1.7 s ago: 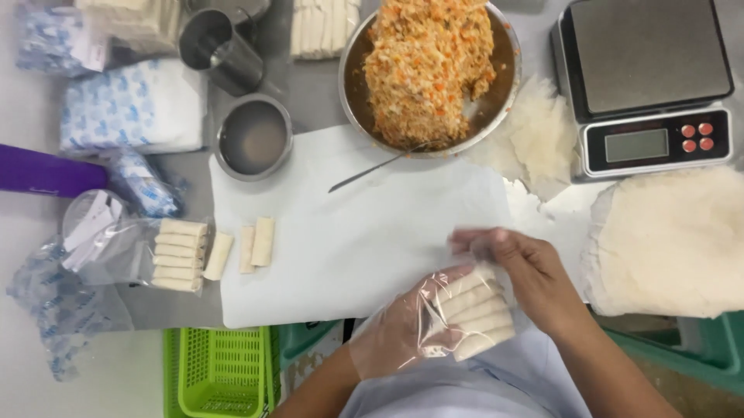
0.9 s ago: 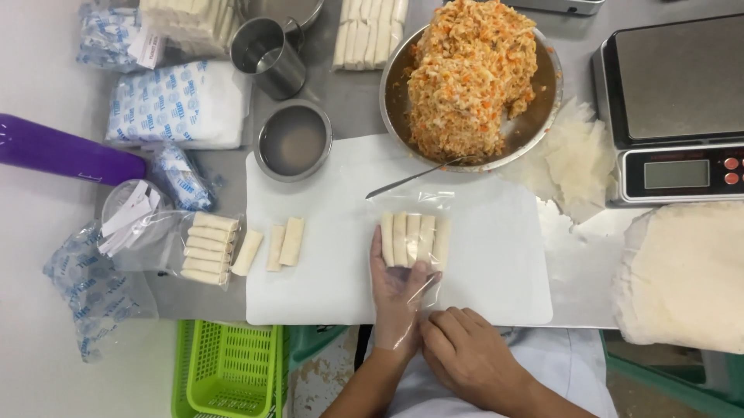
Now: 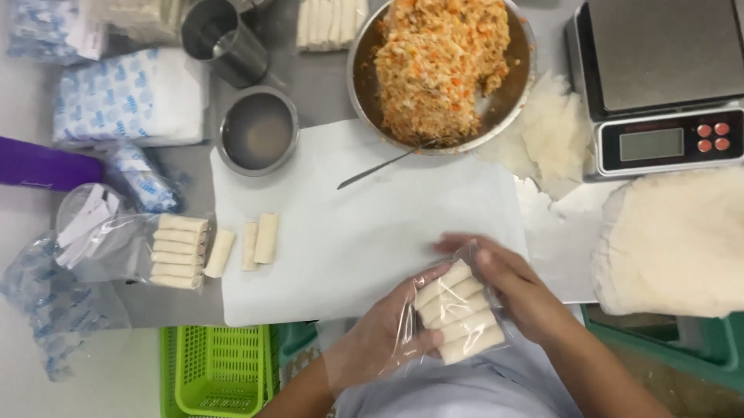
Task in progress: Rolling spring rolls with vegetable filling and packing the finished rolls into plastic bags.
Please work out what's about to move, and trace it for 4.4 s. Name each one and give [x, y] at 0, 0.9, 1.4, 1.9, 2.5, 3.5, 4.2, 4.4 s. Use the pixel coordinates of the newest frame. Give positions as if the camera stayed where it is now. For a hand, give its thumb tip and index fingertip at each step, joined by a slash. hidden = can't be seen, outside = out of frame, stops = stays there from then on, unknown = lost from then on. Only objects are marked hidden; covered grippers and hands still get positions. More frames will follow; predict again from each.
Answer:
clear plastic bag of spring rolls: [451, 316] hidden hidden [580, 282] [538, 271] [458, 279] [458, 275] [458, 247]
spring roll: [249, 245] [249, 245] [238, 247] [230, 166] [291, 206] hidden hidden hidden
left hand: [445, 336]/[447, 269] [236, 265]/[239, 254] [236, 260]/[225, 252] [209, 157]/[217, 157] [267, 217]/[269, 202] [425, 270]/[435, 294] [387, 249]/[403, 252] [485, 283]/[454, 286]

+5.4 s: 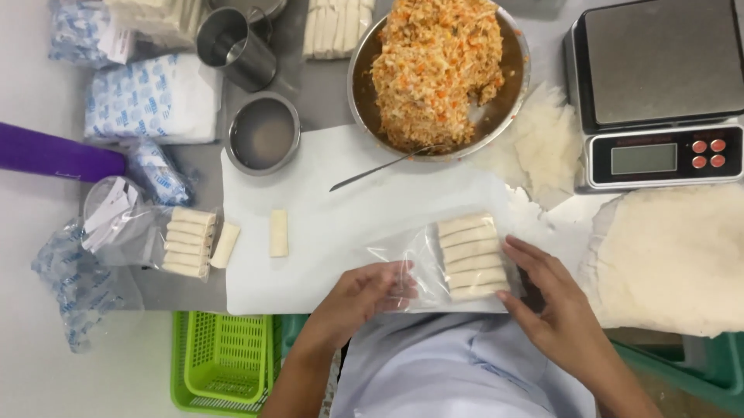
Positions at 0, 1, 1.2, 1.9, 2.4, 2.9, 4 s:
clear plastic bag of spring rolls: [460, 259] [385, 277] [224, 246] [174, 194] stops
spring roll wrapper: hidden hidden hidden hidden [609, 253] [574, 262] [445, 257]
left hand: [391, 271]/[412, 267] [296, 273]/[320, 262] [138, 239]/[174, 231] [148, 281]/[114, 272] [275, 252]/[273, 236] [432, 289]/[446, 243] [372, 269]/[388, 255]
right hand: [501, 297]/[504, 244] [485, 291]/[477, 246] [562, 259]/[563, 232] [620, 258]/[625, 255] [615, 249]/[636, 239] [562, 298]/[558, 298] [502, 287]/[487, 275]

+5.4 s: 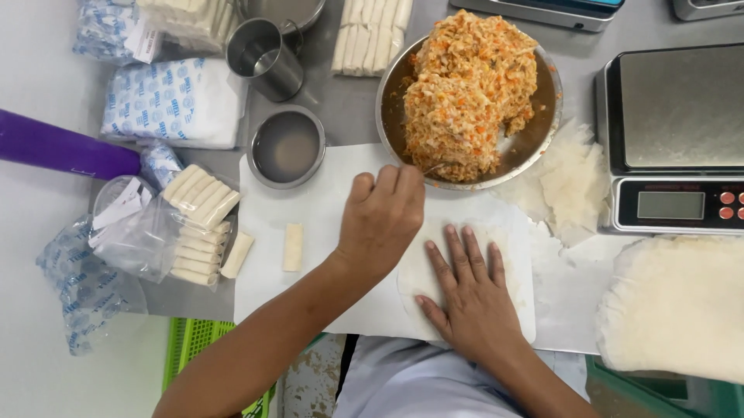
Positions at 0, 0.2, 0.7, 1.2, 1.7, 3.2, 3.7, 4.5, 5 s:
metal fork: [428, 172] [428, 175] [420, 291] [404, 305] [418, 298] [391, 191] stops
left hand: [399, 175]/[406, 196] [396, 188]/[408, 194] [384, 299]/[413, 284] [359, 322]/[390, 311] [370, 307]/[404, 295] [443, 299]/[442, 285] [413, 297]/[416, 291] [427, 315]/[444, 302] [434, 282]/[458, 267]
right hand: [417, 298]/[429, 241] [417, 298]/[428, 241] [476, 331]/[490, 282] [470, 324]/[477, 290] [476, 331]/[475, 300] [460, 302]/[451, 289] [456, 302]/[435, 289] [474, 320]/[458, 301] [466, 324]/[443, 299]

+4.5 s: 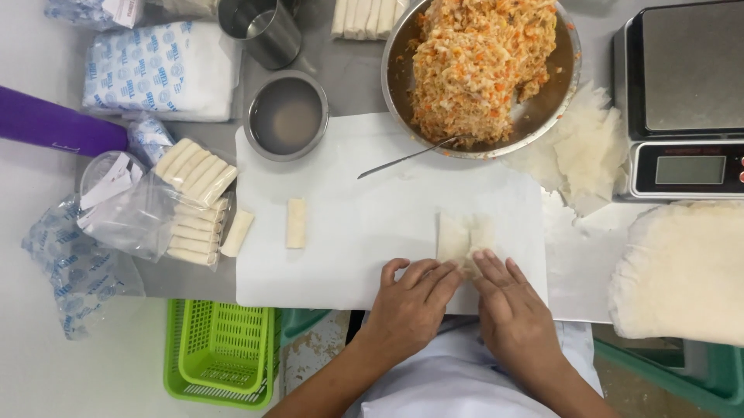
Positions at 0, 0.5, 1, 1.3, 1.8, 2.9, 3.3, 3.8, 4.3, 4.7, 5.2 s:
spring roll wrapper: [465, 244] [464, 234] [472, 251] [474, 258] [474, 257] [471, 262] [472, 253] [472, 251] [476, 244] [475, 245] [478, 233]
left hand: [440, 289]/[458, 275] [447, 255]/[472, 239] [285, 151]/[313, 131] [278, 176]/[315, 145] [421, 263]/[468, 241] [451, 301]/[453, 290] [465, 299]/[479, 277] [473, 282]/[475, 273] [473, 266]/[474, 261] [469, 256]/[469, 241] [461, 226]/[463, 224]
right hand: [489, 292]/[473, 274] [480, 297]/[456, 273] [494, 297]/[463, 278] [471, 310]/[463, 285] [469, 308]/[459, 283] [491, 302]/[487, 295] [489, 298]/[484, 290] [488, 269]/[487, 266] [495, 258]/[490, 256] [495, 259]/[490, 248] [502, 229]/[498, 228]

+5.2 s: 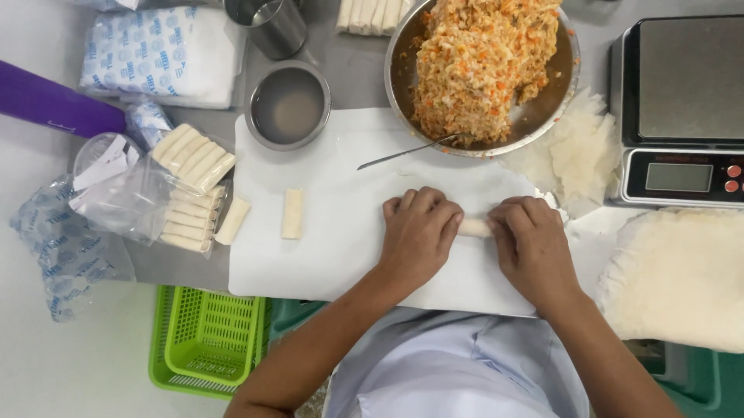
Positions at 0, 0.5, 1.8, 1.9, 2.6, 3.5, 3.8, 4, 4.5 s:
spring roll wrapper: [474, 228] [473, 248] [362, 223] [333, 216] stops
round spring roll wrapper: hidden hidden hidden hidden [684, 290] [499, 249] stops
left hand: [458, 220]/[460, 218] [459, 265]/[463, 237] [362, 240]/[346, 228] [345, 235]/[333, 227] [473, 270]/[487, 260] [532, 331]/[530, 307] [543, 341]/[536, 324] [542, 337]/[537, 319] [533, 324]/[533, 328]
right hand: [498, 224]/[495, 224] [489, 266]/[486, 249] [496, 285]/[490, 262] [494, 298]/[486, 277] [704, 314]/[705, 313] [543, 336]/[542, 318] [538, 330]/[542, 324] [534, 326]/[537, 320] [529, 334]/[539, 319]

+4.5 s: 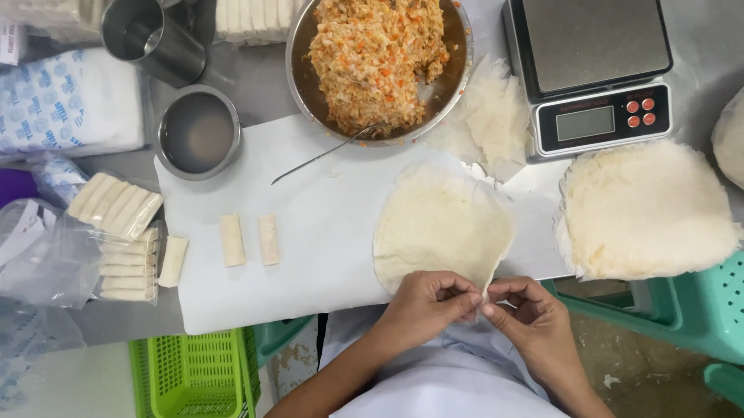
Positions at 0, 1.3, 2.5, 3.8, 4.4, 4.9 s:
round spring roll wrapper: [443, 230] [444, 227] [421, 244] [374, 229] [391, 253] [386, 248]
thin round spring roll wrapper: hidden hidden [481, 274] hidden [613, 227] [613, 227]
left hand: [480, 298]/[482, 302] [468, 297]/[472, 279] [419, 250]/[430, 235] [381, 257]/[373, 235] [420, 285]/[429, 282] [415, 283]/[422, 285]
right hand: [484, 307]/[491, 291] [475, 300]/[479, 300] [510, 272]/[511, 264] unknown

